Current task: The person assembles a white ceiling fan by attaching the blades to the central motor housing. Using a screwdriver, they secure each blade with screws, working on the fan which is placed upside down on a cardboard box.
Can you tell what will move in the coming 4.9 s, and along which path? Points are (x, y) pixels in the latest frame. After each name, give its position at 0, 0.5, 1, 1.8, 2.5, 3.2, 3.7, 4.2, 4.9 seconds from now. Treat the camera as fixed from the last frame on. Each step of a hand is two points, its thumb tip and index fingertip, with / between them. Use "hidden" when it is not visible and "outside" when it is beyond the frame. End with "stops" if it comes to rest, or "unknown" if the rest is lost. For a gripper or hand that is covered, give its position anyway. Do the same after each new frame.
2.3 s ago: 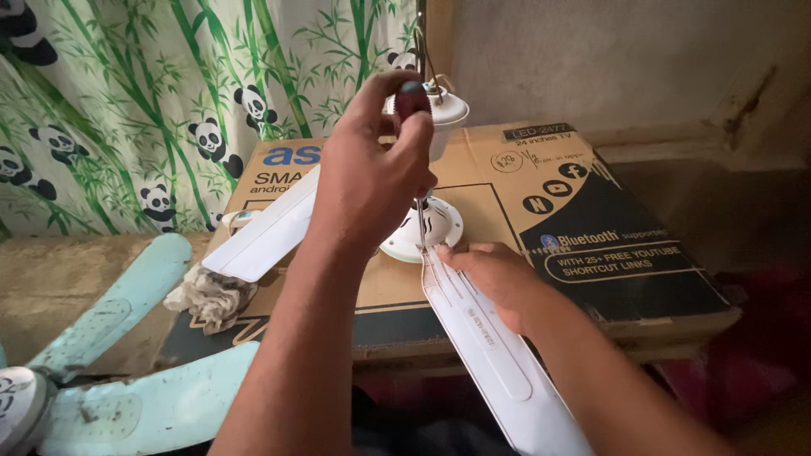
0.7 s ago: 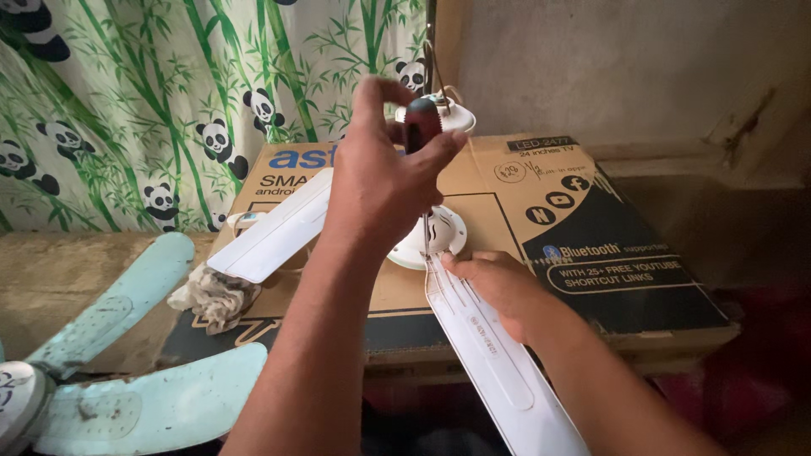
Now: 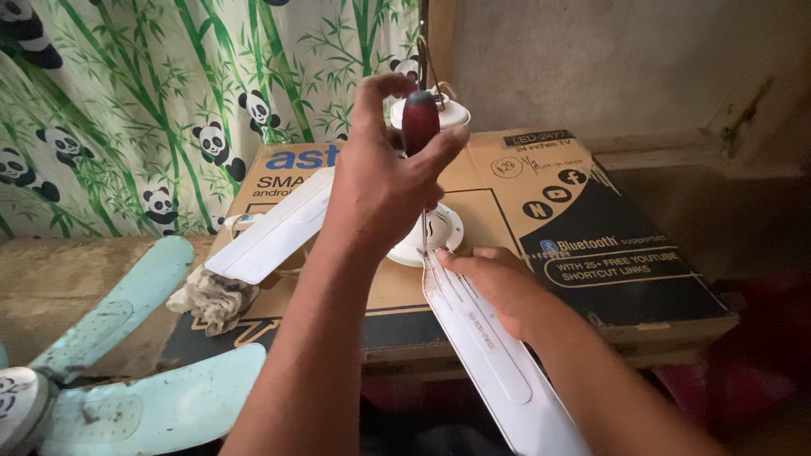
red-handled screwdriver: (422, 158) (420, 161) (416, 165) (415, 160) (416, 157) (395, 137) (366, 153) (377, 162) (369, 162)
white fan motor housing with hook: (432, 213) (432, 213) (432, 213) (432, 213) (433, 203) (417, 202) (404, 192) (415, 207) (413, 206)
white fan blade: (497, 357) (495, 357) (497, 360) (498, 362) (496, 355) (447, 345) (367, 352) (356, 371) (359, 367)
left hand: (457, 132)/(409, 94) (455, 128)/(398, 109) (445, 123)/(400, 121) (449, 123)/(393, 107) (445, 114)/(397, 111) (426, 109)/(381, 102) (389, 123)/(344, 114) (402, 119)/(360, 108) (389, 113)/(349, 107)
right hand: (440, 256)/(442, 269) (440, 257)/(442, 271) (439, 257)/(457, 255) (446, 258)/(444, 269) (456, 252)/(445, 263) (428, 237)/(412, 242) (401, 247)/(393, 256) (408, 270)/(398, 278) (408, 234)/(480, 204)

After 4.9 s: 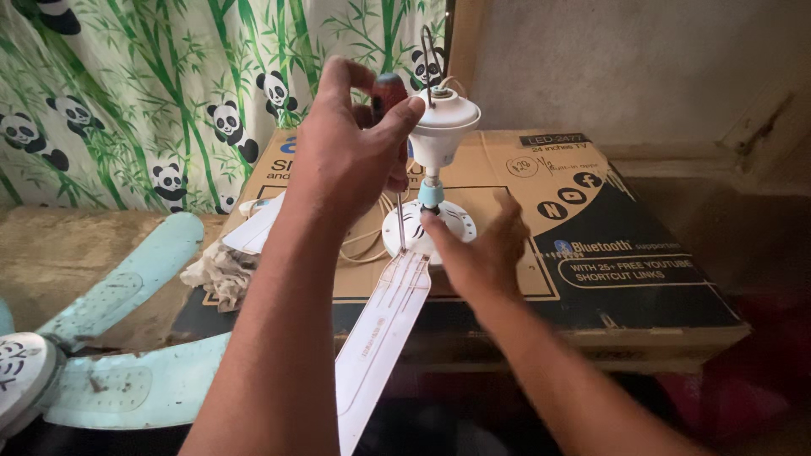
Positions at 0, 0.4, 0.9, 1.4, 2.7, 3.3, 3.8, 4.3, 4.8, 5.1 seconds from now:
red-handled screwdriver: (395, 146) (394, 148) (422, 157) (427, 152) (447, 154) (457, 163) (466, 161) (463, 166) (472, 167) (458, 166)
white fan motor housing with hook: (431, 196) (433, 196) (463, 208) (467, 208) (476, 203) (476, 203) (476, 204) (477, 207) (481, 209) (477, 202)
white fan blade: (367, 352) (367, 352) (373, 360) (376, 353) (377, 317) (369, 321) (370, 321) (374, 325) (379, 350) (388, 321)
left hand: (421, 98)/(379, 90) (419, 97)/(380, 92) (452, 109)/(418, 104) (453, 102)/(417, 96) (476, 100)/(454, 78) (485, 106)/(481, 80) (483, 105)/(500, 77) (482, 116)/(484, 71) (491, 119)/(499, 81) (509, 113)/(463, 78)
right hand: (424, 223)/(497, 199) (421, 211)/(422, 203) (450, 222)/(453, 223) (509, 95)/(467, 112) (494, 94)/(470, 115) (497, 93)/(466, 112) (498, 94)/(462, 113) (494, 96)/(461, 113) (504, 100)/(473, 108) (492, 98)/(465, 113)

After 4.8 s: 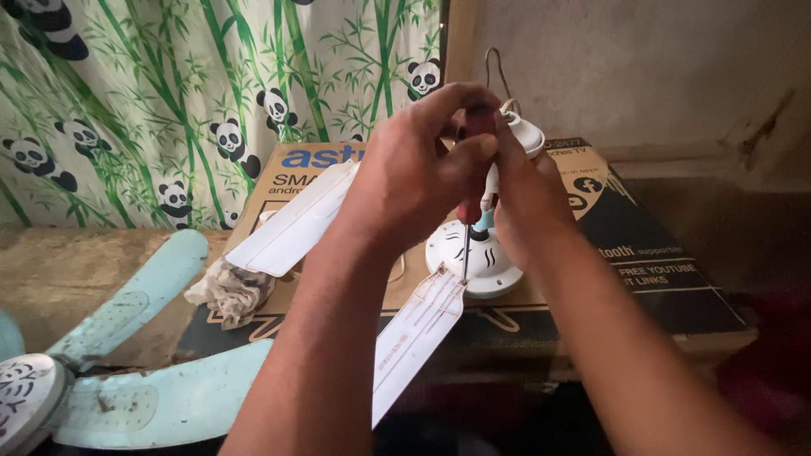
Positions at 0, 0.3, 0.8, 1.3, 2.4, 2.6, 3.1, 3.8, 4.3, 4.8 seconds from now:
red-handled screwdriver: (473, 184) (458, 183) (457, 181) (464, 182) (461, 180) (454, 178) (462, 181) (455, 182) (463, 182) (468, 182)
white fan blade: (387, 370) (394, 339) (375, 360) (394, 346) (387, 333) (391, 330) (388, 330) (395, 326) (392, 330) (390, 333)
left hand: (491, 136)/(496, 98) (508, 130)/(460, 96) (462, 132)/(465, 95) (496, 136)/(471, 120) (484, 131)/(466, 108) (489, 123)/(444, 95) (490, 136)/(456, 112) (486, 130)/(446, 109) (493, 133)/(458, 107) (481, 124)/(483, 92)

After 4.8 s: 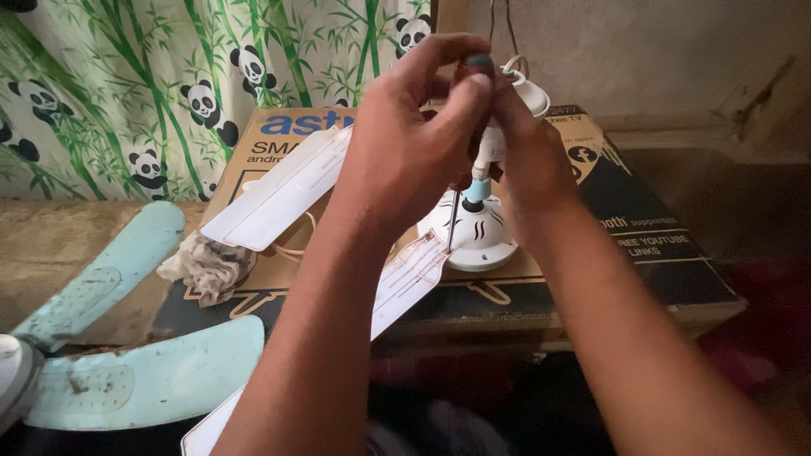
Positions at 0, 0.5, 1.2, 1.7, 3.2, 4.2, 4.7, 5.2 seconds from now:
white fan blade: (380, 309) (383, 308) (387, 304) (383, 306) (376, 316) (375, 314) (373, 325) (374, 324)
left hand: (485, 78)/(487, 42) (485, 74)/(485, 56) (484, 90)/(484, 58) (501, 87)/(446, 44) (482, 89)/(490, 40) (497, 104)/(450, 54) (491, 97)/(476, 46) (484, 87)/(481, 41)

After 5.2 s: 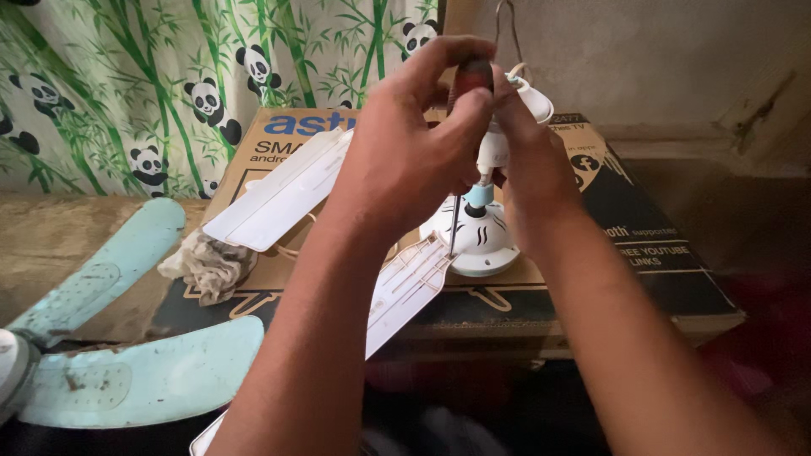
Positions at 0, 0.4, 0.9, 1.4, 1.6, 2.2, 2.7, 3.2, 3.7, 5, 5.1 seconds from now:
left hand: (491, 92)/(489, 46) (493, 102)/(460, 48) (488, 110)/(489, 43) (486, 85)/(496, 60) (502, 100)/(487, 66) (493, 97)/(463, 54) (480, 89)/(478, 50) (475, 79)/(474, 48) (498, 103)/(457, 43) (482, 87)/(477, 57) (486, 100)/(474, 64)
right hand: (504, 79)/(463, 96) (496, 80)/(464, 92) (490, 99)/(458, 116) (503, 82)/(462, 94) (498, 85)/(467, 84) (506, 77)/(471, 92) (506, 75)/(468, 89) (506, 80)/(466, 101) (505, 81)/(472, 87) (498, 76)/(469, 91) (505, 74)/(467, 90)

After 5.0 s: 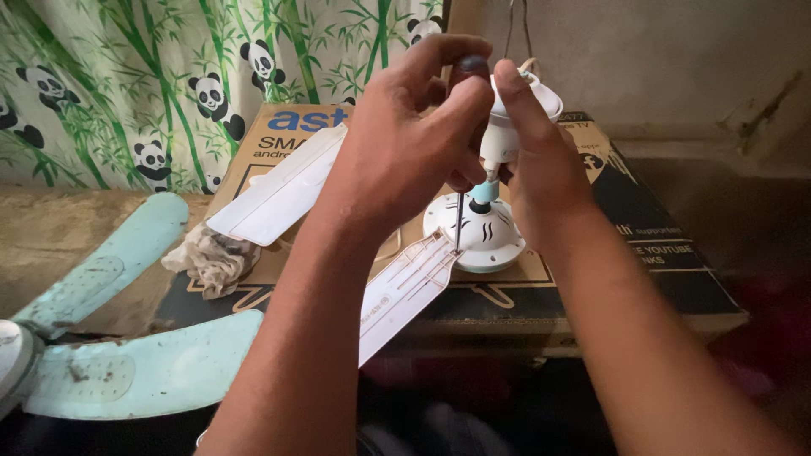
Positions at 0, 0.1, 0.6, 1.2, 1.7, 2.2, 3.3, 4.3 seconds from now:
left hand: (490, 80)/(485, 50) (494, 93)/(482, 58) (485, 84)/(471, 37) (470, 91)/(461, 31) (502, 99)/(443, 64) (478, 106)/(482, 49) (511, 89)/(466, 29) (505, 93)/(478, 74)

